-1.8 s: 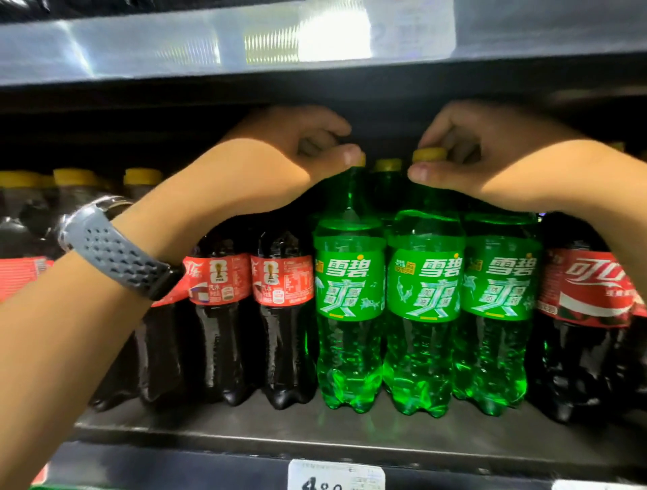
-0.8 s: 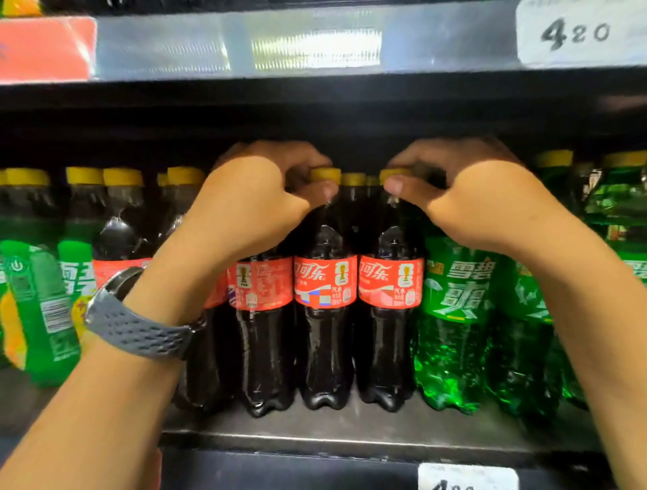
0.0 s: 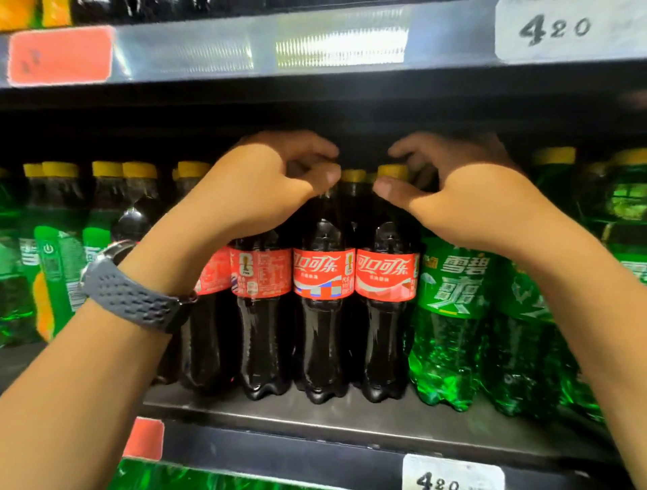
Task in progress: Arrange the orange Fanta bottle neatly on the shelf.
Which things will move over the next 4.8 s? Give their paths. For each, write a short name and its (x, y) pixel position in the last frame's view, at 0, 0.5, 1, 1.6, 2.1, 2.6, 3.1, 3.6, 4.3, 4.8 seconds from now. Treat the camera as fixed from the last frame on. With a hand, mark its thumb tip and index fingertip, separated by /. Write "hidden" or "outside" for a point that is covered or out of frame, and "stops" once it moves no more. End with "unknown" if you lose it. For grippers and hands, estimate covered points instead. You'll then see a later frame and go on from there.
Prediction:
small Coca-Cola bottle: (323, 283) (318, 279) (308, 278) stops
small Coca-Cola bottle: (261, 282) (261, 282) (261, 282) (265, 282) (259, 282) (261, 281) (255, 280) (246, 281) stops
small Coca-Cola bottle: (136, 222) (136, 222) (136, 222) (136, 222) (136, 222) (136, 222) (136, 222) (136, 222) (83, 270) (90, 269)
green and yellow Sprite tea bottle: (99, 248) (99, 248) (99, 248) (99, 248) (99, 248) (99, 248) (99, 248) (99, 248) (88, 270) (79, 268)
left hand: (338, 170)/(339, 157) (338, 168)/(336, 156) (208, 153)/(217, 136) (207, 174)/(211, 162) (203, 178)/(212, 162) (207, 178)/(209, 163) (208, 173)/(210, 159) (98, 164)/(116, 147) (120, 175)/(121, 164) (106, 172)/(111, 143)
right hand: (375, 180)/(384, 154) (379, 180)/(386, 168) (314, 151)/(326, 131) (232, 175)/(256, 171) (223, 178)/(261, 159) (238, 181)/(254, 169) (237, 184)/(252, 167) (138, 144)/(167, 128) (98, 170)/(134, 162) (95, 176)/(141, 165)

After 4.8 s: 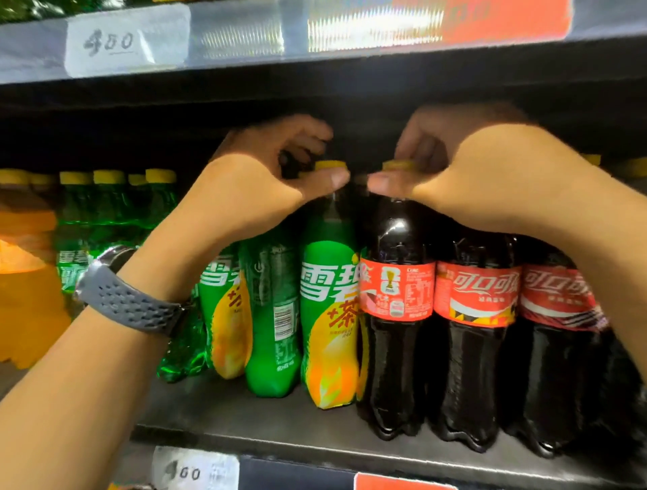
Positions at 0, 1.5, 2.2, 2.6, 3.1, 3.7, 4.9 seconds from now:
green and yellow Sprite tea bottle: (273, 293) (265, 288) (264, 287) (266, 289) (259, 288) (265, 288) (265, 288)
green and yellow Sprite tea bottle: (226, 288) (226, 288) (224, 279) (213, 287) stops
left hand: (343, 174)/(337, 139) (293, 170)/(280, 161) (243, 186)/(241, 170) (230, 177)/(235, 169) (222, 180)/(229, 158) (241, 170)/(240, 133) (352, 166)/(352, 163)
right hand: (368, 178)/(397, 164) (369, 188)/(376, 168) (239, 182)/(260, 164) (242, 180)/(262, 174) (247, 185)/(278, 177) (281, 159)/(305, 162) (347, 193)/(365, 184)

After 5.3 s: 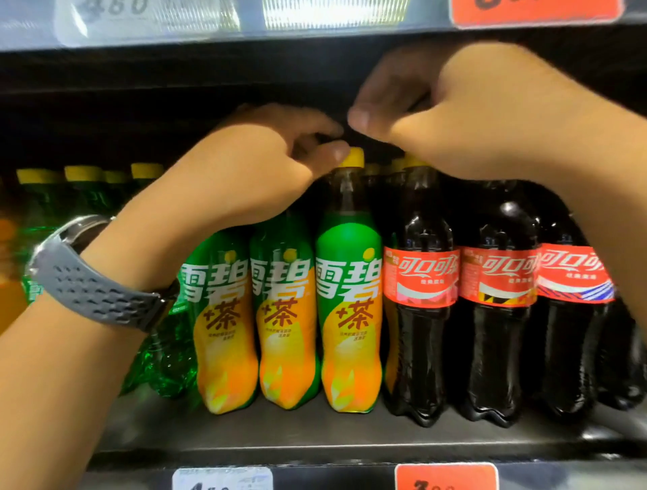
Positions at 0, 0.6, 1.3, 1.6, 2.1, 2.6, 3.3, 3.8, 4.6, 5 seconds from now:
green Sprite bottle: (170, 349) (170, 349) (170, 349) (170, 349) (170, 349) (151, 284) (150, 284) (148, 287) (149, 286) (154, 289)
green Sprite bottle: (111, 290) (111, 290) (111, 290) (111, 290) (111, 290) (113, 283) (91, 285) (95, 289) stops
left hand: (346, 140)/(350, 125) (232, 169)/(234, 161) (229, 163)/(231, 160) (229, 168)/(232, 156) (148, 149)/(169, 135) (109, 184)/(115, 169) (71, 177)/(96, 166) (78, 170)/(92, 160) (51, 166)/(82, 161) (51, 165)/(83, 160)
right hand: (348, 107)/(350, 111) (245, 174)/(264, 160) (251, 170)/(266, 157) (247, 175)/(265, 156) (160, 137)/(197, 124) (96, 187)/(158, 165) (83, 192)/(145, 185) (51, 185)/(127, 179) (9, 178)/(102, 180) (2, 173)/(87, 177)

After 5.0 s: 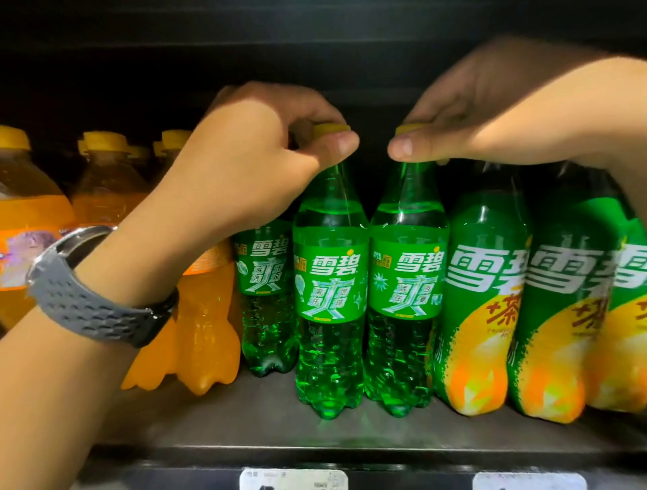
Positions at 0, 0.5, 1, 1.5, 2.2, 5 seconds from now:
green Sprite bottle: (266, 263) (266, 263) (264, 259) (271, 261) (258, 275) (251, 276)
orange Fanta bottle: (207, 278) (207, 278) (199, 265) (198, 267) (190, 268) (176, 280)
orange Fanta bottle: (111, 202) (111, 202) (111, 202) (111, 202) (111, 202) (96, 272)
left hand: (360, 129)/(354, 126) (238, 129)/(235, 106) (206, 144)/(209, 130) (199, 137)/(208, 132) (197, 140)/(201, 134) unknown

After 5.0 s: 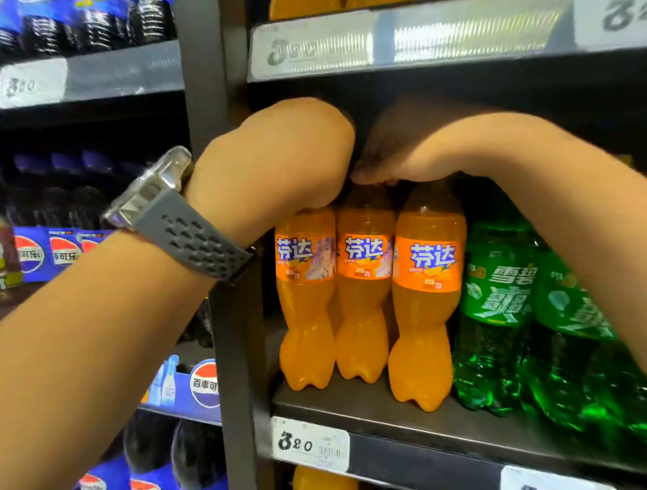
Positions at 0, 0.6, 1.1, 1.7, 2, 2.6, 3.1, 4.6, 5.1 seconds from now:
orange Fanta bottle: (364, 273) (366, 267) (366, 274) (365, 274) (364, 274) (364, 272) (364, 275) (365, 347) (365, 347)
right hand: (344, 180)/(376, 180) (347, 166)/(368, 168) (351, 172)/(376, 186) (392, 195)/(422, 191) (392, 185)/(421, 187) (390, 183)/(420, 175) (393, 182)/(430, 188) (467, 192)/(480, 191) (481, 191)/(476, 193)

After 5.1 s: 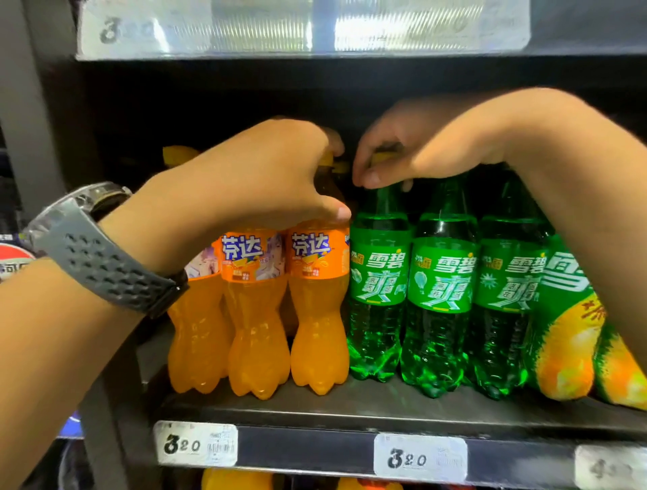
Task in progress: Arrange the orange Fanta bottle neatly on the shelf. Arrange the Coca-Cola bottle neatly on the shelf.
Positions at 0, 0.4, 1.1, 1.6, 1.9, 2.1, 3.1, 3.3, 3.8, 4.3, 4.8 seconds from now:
green Sprite bottle: (379, 270) (378, 270) (374, 330) stops
orange Fanta bottle: (319, 272) (319, 273) (319, 335) stops
left hand: (359, 206)/(342, 141) (359, 210)/(324, 162) (345, 221)/(324, 161) outside outside outside/(222, 486) (259, 472)/(229, 462) (262, 484)/(228, 460) outside outside outside
right hand: (357, 183)/(355, 185) (355, 187)/(345, 181) (399, 161)/(397, 120) outside outside outside/(333, 468) (272, 473)/(296, 478) outside outside outside outside

